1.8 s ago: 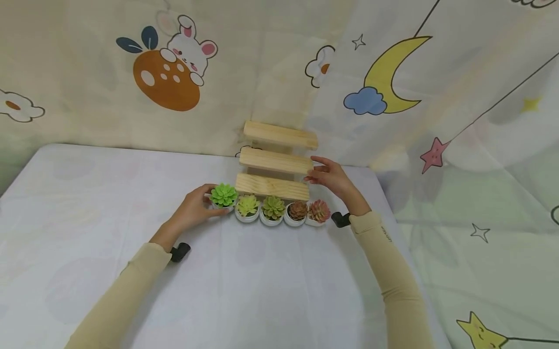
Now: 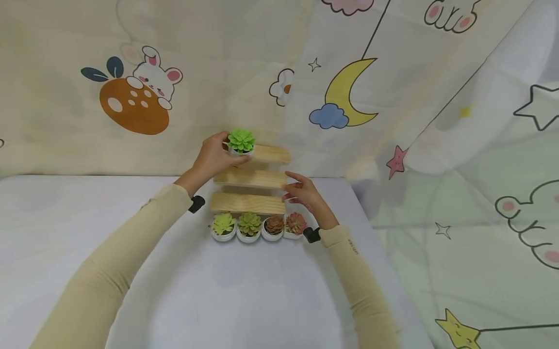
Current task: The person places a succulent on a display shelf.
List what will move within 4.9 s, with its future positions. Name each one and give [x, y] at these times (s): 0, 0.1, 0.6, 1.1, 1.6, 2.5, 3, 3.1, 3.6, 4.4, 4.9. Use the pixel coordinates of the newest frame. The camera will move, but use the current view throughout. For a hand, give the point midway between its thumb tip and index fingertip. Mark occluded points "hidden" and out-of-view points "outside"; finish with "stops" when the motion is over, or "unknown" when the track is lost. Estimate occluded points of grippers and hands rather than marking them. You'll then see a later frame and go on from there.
bright green succulent in round white pot: [241, 143] [250, 143] [271, 141] stops
pale yellow-green succulent in round white pot: [223, 227] [223, 227] [223, 227] [223, 227] [223, 227] [223, 227] [223, 226] [223, 226] [222, 226] [217, 227] [210, 200]
left hand: [245, 149] [254, 147] [277, 145] [277, 148] [262, 154] [218, 217] [223, 227] [223, 227] [224, 226] [218, 230] [210, 203]

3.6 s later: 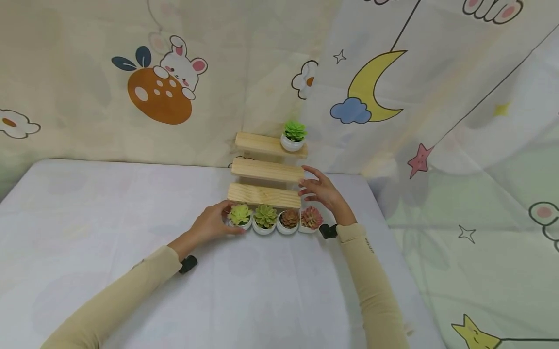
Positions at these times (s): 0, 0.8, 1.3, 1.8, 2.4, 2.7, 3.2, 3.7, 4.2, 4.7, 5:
pale yellow-green succulent in round white pot: [239, 217] [235, 218] [229, 191] [235, 171] [258, 138] [262, 133] stops
left hand: [241, 218] [235, 221] [229, 194] [235, 172] [259, 143] [263, 138] [266, 134] [261, 152] [248, 198] [258, 223] [264, 220]

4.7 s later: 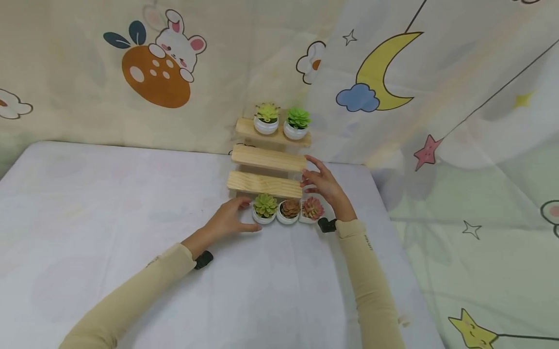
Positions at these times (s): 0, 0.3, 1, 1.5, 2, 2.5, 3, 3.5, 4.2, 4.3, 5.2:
olive green succulent in round white pot: [265, 208] [265, 207] [264, 208] [262, 196] [255, 155] [259, 149] stops
left hand: [258, 214] [264, 211] [267, 211] [262, 198] [258, 160] [261, 154] [258, 150] [249, 160] [275, 211] [277, 214] [290, 215]

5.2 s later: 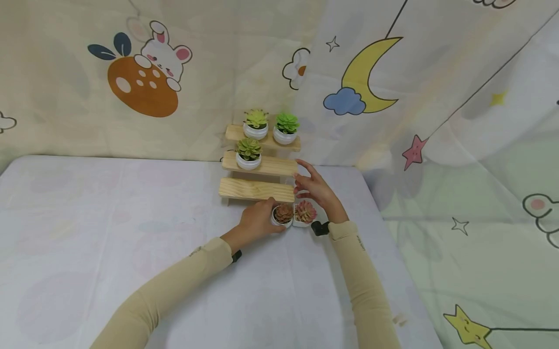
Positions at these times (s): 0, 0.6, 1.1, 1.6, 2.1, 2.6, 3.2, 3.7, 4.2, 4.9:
brown succulent in round white pot: [283, 215] [281, 220] [279, 192] [281, 170] [283, 162] stops
left hand: [283, 219] [283, 222] [281, 196] [283, 172] [283, 162] [284, 164] [292, 213] [298, 218] [300, 218] [296, 222]

